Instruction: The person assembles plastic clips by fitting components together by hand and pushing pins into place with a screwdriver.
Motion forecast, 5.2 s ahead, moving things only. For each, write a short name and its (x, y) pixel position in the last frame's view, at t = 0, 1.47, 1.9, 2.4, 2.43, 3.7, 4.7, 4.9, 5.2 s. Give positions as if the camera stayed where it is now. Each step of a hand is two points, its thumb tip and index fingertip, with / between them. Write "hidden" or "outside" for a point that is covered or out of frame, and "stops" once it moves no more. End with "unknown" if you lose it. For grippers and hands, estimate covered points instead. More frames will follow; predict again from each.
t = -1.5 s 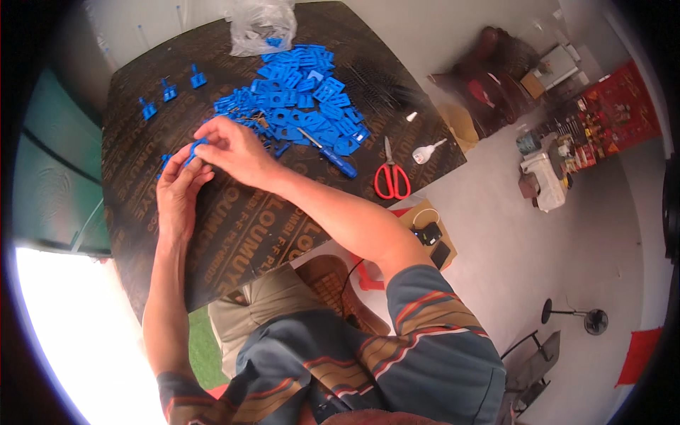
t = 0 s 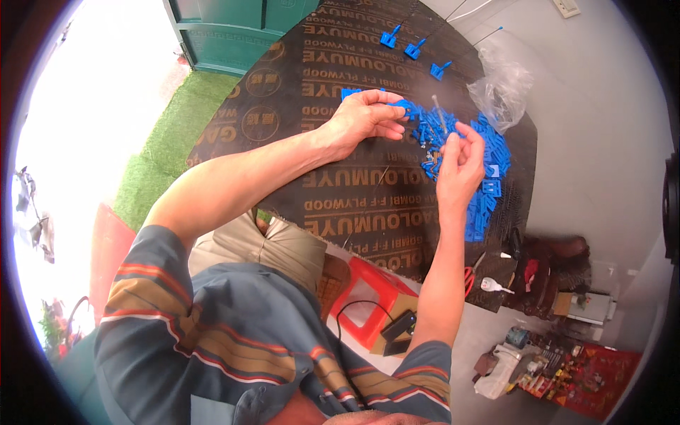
blue-handled screwdriver: (446, 127) (423, 140) (431, 136) (430, 131) (431, 131) (425, 132) (421, 129) stops
blue plastic clip with lever: (405, 108) (395, 94) (403, 93) (394, 85) (395, 85) (394, 83) (392, 81) stops
left hand: (402, 108)/(402, 104) (395, 102)/(393, 90) (401, 101)/(397, 85) (396, 91)/(393, 79) (396, 90)/(392, 78) (395, 90)/(391, 78) (391, 89)/(388, 76) stops
right hand: (450, 137)/(456, 128) (424, 147)/(435, 141) (430, 149)/(435, 140) (433, 143)/(435, 134) (433, 143)/(436, 134) (430, 144)/(434, 138) (422, 143)/(429, 141) stops

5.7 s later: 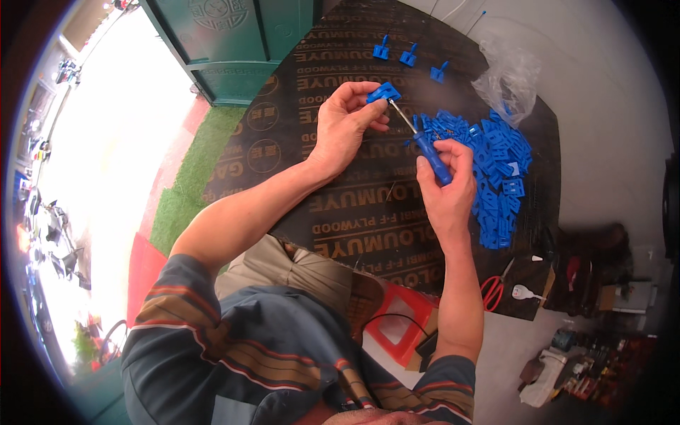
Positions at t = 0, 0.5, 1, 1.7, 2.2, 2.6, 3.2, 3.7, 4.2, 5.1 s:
blue-handled screwdriver: (421, 139) (421, 139) (420, 139) (416, 135) (431, 141) (434, 142) (433, 141) (433, 141) (439, 146) (418, 131)
blue plastic clip with lever: (384, 93) (384, 94) (383, 92) (380, 105) (391, 110) (389, 106) (387, 105) (388, 106) (394, 109) (366, 92)
left hand: (384, 101)/(381, 89) (383, 100)/(380, 88) (381, 100)/(379, 87) (368, 98)/(372, 101) (379, 105)/(386, 96) (376, 97)/(383, 93) (374, 95)/(379, 97) (375, 96)/(379, 99) (378, 98)/(380, 100) (352, 86)/(357, 87)
right hand: (425, 154)/(434, 149) (425, 154)/(433, 149) (424, 156)/(434, 144) (413, 151)/(427, 142) (434, 151)/(442, 144) (439, 152)/(445, 145) (435, 155)/(445, 144) (436, 154)/(445, 146) (444, 154)/(446, 150) (422, 152)/(437, 140)

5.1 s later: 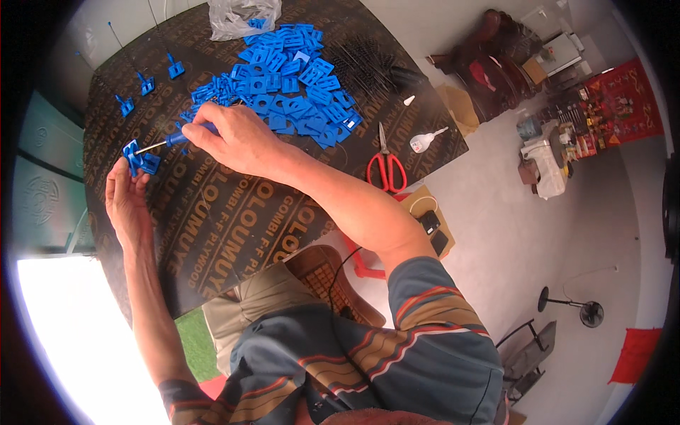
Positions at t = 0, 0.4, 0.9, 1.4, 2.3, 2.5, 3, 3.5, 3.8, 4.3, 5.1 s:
left hand: (120, 166)/(126, 159) (120, 165)/(126, 159) (125, 165)/(130, 159) (124, 161)/(130, 159) (127, 161)/(132, 158) (127, 161)/(132, 157) (127, 160)/(133, 157) (126, 161)/(131, 159) (126, 160)/(132, 159) (125, 162)/(131, 159) (128, 158)/(138, 142)
right hand: (195, 148)/(198, 124) (190, 145)/(195, 126) (187, 140)/(197, 122) (190, 144)/(197, 122) (193, 145)/(196, 127) (192, 138)/(198, 122) (194, 132)/(201, 125) (191, 138)/(197, 119) (195, 139)/(198, 121) (191, 141)/(196, 127) (199, 131)/(192, 121)

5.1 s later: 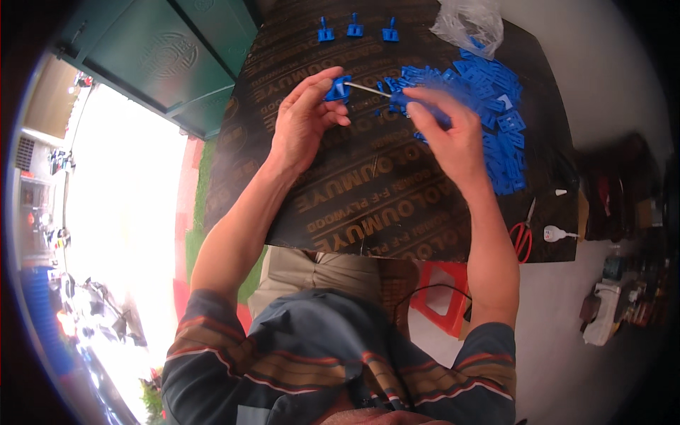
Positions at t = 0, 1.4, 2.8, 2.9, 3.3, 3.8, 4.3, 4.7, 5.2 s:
blue-handled screwdriver: (397, 99) (426, 117) (415, 145) (418, 147) (430, 144) (420, 140) (409, 135) (398, 130) (398, 130)
blue plastic clip with lever: (338, 89) (364, 116) (362, 110) (363, 111) (365, 115) (384, 130) (391, 132) (388, 124) (386, 122)
left hand: (323, 79)/(337, 72) (352, 99)/(366, 103) (352, 94)/(364, 98) (353, 95)/(364, 99) (356, 100)/(368, 103) (374, 118)/(385, 117) (385, 130)/(391, 125) (387, 139)/(388, 123) (381, 138)/(382, 100)
right hand: (414, 108)/(411, 94) (440, 118)/(433, 117) (422, 151)/(426, 147) (427, 154)/(434, 149) (437, 151)/(447, 141) (388, 142)/(394, 124) (399, 126)/(402, 124) (406, 126)/(406, 112) (406, 128)/(407, 111)

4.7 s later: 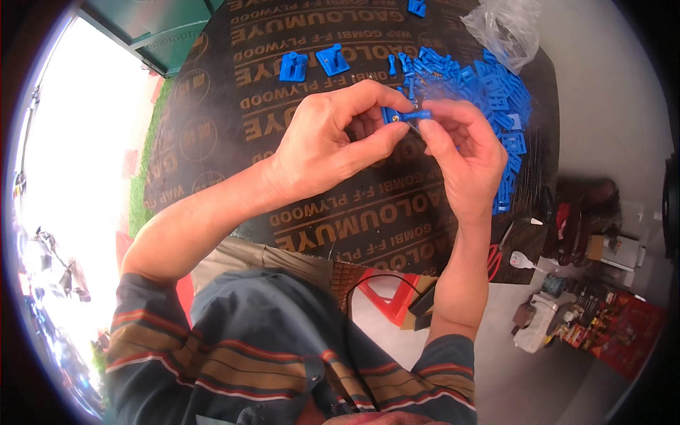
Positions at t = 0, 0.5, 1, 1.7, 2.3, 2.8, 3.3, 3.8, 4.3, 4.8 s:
blue plastic clip with lever: (402, 116) (403, 114) (406, 115) (404, 140) (393, 145) (400, 119) (393, 109) (389, 110) (389, 113) (387, 117)
left hand: (396, 134)/(402, 114) (390, 132)/(413, 90) (390, 131)/(411, 87) (396, 124)/(406, 122) (388, 122)/(401, 133) (407, 135)/(409, 124) (401, 123)/(401, 110) (400, 119)/(398, 110) (396, 129)/(395, 112) (370, 130)/(373, 114)
right hand: (424, 125)/(427, 109) (424, 129)/(431, 109) (421, 131)/(431, 112) (430, 124)/(425, 108) (422, 124)/(414, 108) (417, 117)/(416, 111) (412, 105)/(411, 100) (406, 110)/(407, 102) (405, 112)/(408, 105) (387, 124)/(393, 115)

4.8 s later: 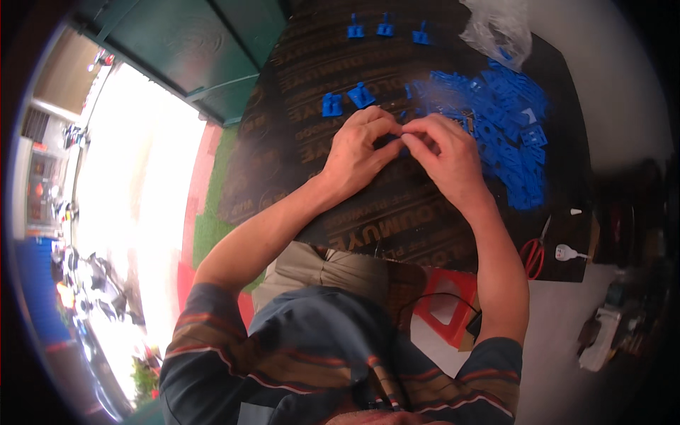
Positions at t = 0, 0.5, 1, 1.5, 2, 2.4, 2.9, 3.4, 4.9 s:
blue-handled screwdriver: hidden hidden hidden hidden hidden (440, 138) (420, 123) (416, 127) (398, 137)
blue plastic clip with lever: (410, 133) (409, 136) (409, 139) (408, 128) (398, 112) (389, 109) (392, 108) (395, 111) (383, 128)
left hand: (400, 147)/(400, 134) (397, 150)/(398, 138) (404, 134)/(403, 130) (396, 120)/(404, 116) (385, 108)/(392, 106) (376, 101)/(381, 102) (380, 101)/(386, 100) (389, 111)/(388, 106) (384, 119)/(393, 113)
right hand: (411, 138)/(413, 130) (409, 142)/(415, 139) (417, 131)/(426, 124) (406, 147)/(419, 116) (427, 133)/(438, 119) (446, 141)/(453, 139) (428, 128)/(432, 124) (422, 132)/(426, 131) (408, 140)/(411, 141)

